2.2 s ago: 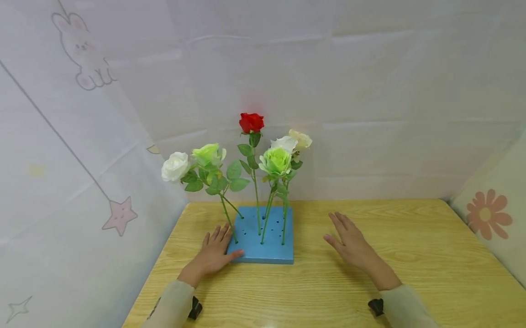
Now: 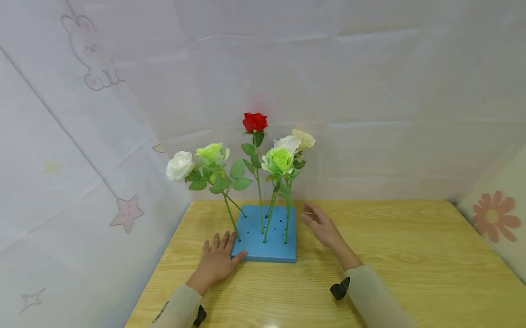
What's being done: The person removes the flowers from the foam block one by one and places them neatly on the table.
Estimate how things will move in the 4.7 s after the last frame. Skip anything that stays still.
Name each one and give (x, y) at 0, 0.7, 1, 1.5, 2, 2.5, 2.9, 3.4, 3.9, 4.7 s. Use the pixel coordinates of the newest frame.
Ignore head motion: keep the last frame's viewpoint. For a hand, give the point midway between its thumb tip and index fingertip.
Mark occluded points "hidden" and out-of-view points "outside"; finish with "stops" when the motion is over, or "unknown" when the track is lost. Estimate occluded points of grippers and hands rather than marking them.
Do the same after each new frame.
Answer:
white rose: (290, 190) (290, 190) (290, 190) (289, 189) (291, 189) (297, 183) (309, 182) (323, 188) (330, 196) (336, 214)
right hand: (296, 209) (287, 209) (284, 208) (281, 209) (279, 211) (283, 204) (294, 203) (309, 208) (318, 215) (325, 228)

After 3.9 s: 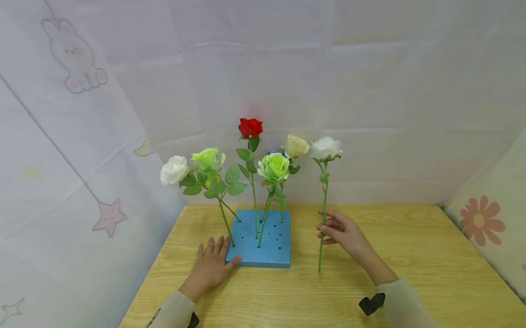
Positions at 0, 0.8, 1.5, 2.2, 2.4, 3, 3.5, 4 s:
white rose: (325, 200) (330, 218) (328, 228) (325, 235) (324, 236) (316, 240) (312, 245) (309, 250)
right hand: (313, 219) (320, 232) (319, 240) (316, 246) (315, 246) (308, 249) (302, 252) (300, 253)

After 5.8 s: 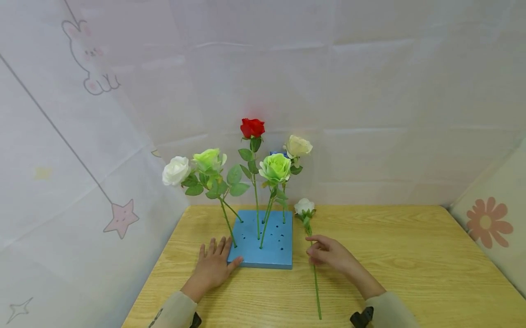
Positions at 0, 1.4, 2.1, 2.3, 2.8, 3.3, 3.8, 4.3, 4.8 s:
light green rose: (272, 199) (272, 199) (272, 199) (272, 199) (272, 199) (272, 197) (271, 195) (275, 188) (281, 191)
right hand: (300, 244) (276, 228) (265, 228) (263, 228) (258, 225) (254, 225) (254, 221) (257, 218) (265, 221)

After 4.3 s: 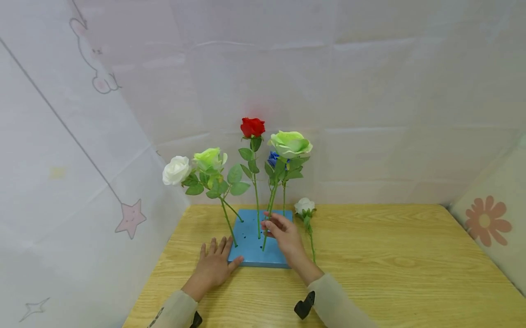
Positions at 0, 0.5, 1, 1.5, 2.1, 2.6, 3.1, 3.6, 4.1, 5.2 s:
light green rose: (275, 188) (282, 190) (291, 194) (300, 199) (310, 210) (321, 220) (328, 227) (334, 235) (336, 238) (337, 248)
right hand: (258, 218) (266, 220) (275, 223) (285, 226) (298, 232) (308, 239) (317, 243) (323, 250) (327, 251) (329, 258)

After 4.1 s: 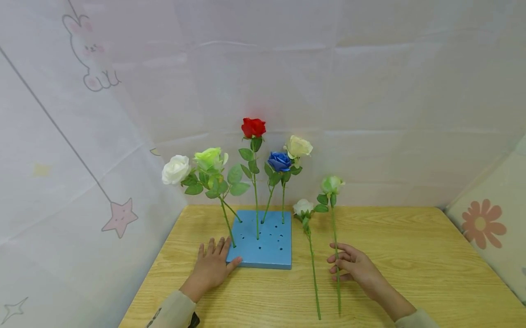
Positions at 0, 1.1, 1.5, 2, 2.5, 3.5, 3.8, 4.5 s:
light green rose: (335, 240) (336, 249) (336, 252) stops
right hand: (326, 252) (328, 259) (329, 262) (329, 262) (328, 262) (329, 257) (324, 253) (308, 245)

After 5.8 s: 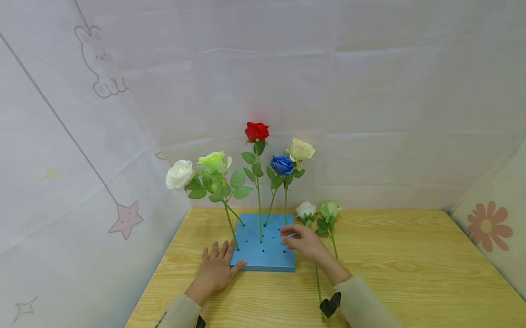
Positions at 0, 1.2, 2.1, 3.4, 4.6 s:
light green rose: (224, 202) (224, 202) (224, 202) (227, 200) (245, 198)
right hand: (273, 235) (242, 226) (229, 225) (221, 223) (238, 226)

